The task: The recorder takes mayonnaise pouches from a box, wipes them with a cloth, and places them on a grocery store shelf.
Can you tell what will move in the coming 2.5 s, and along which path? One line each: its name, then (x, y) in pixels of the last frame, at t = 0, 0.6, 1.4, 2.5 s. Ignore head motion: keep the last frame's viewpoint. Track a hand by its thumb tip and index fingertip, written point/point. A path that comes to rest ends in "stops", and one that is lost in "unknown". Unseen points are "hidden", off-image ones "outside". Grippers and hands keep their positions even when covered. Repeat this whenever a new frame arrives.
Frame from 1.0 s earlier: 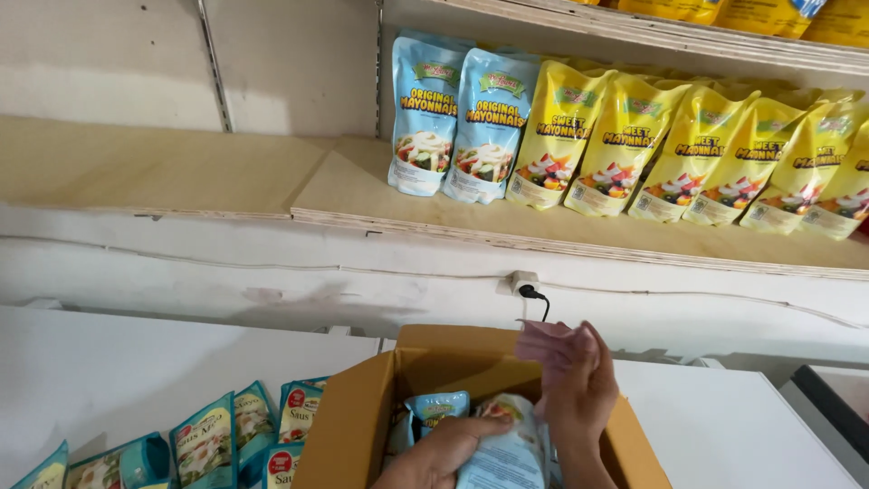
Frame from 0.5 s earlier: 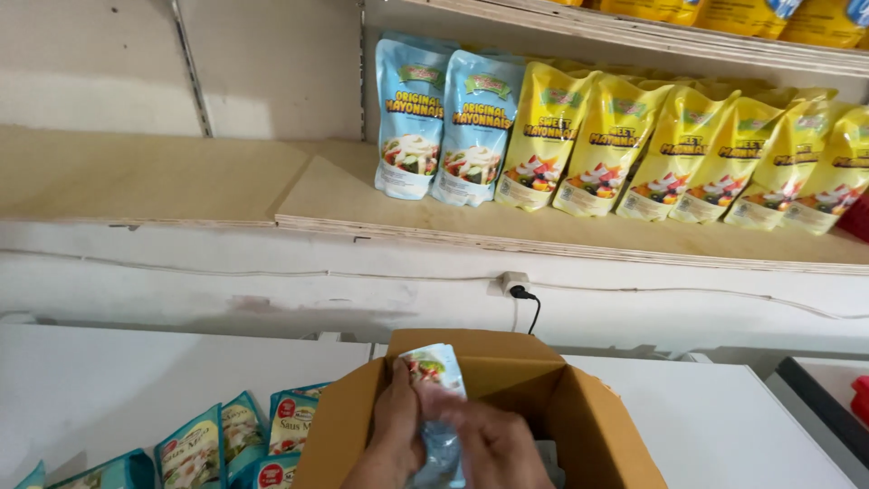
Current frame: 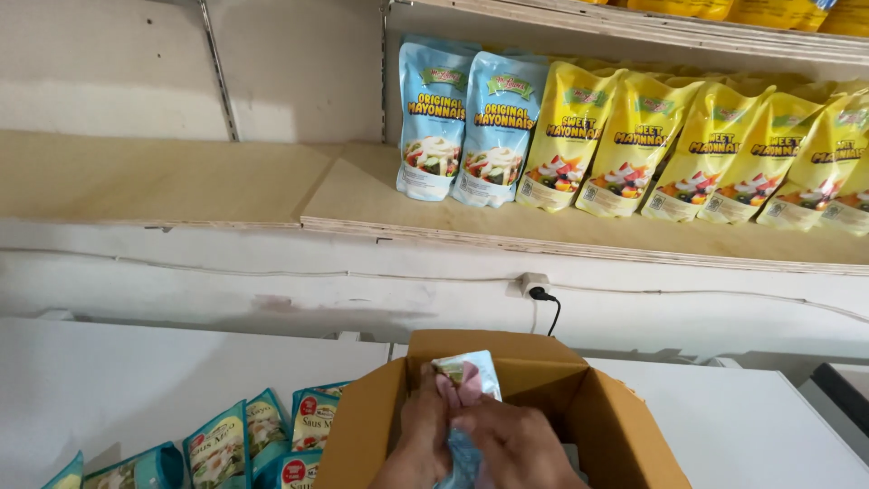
light blue mayonnaise pouch: (463, 428) (494, 438) (488, 436) (420, 335)
pink cloth: (462, 388) (501, 356) (492, 348) hidden
left hand: (433, 372)/(465, 368) (480, 365)/(501, 374) (464, 370)/(494, 367) (392, 322)/(419, 324)
right hand: (476, 430)/(462, 413) (496, 409)/(481, 377) (519, 385)/(510, 352) (451, 341)/(440, 314)

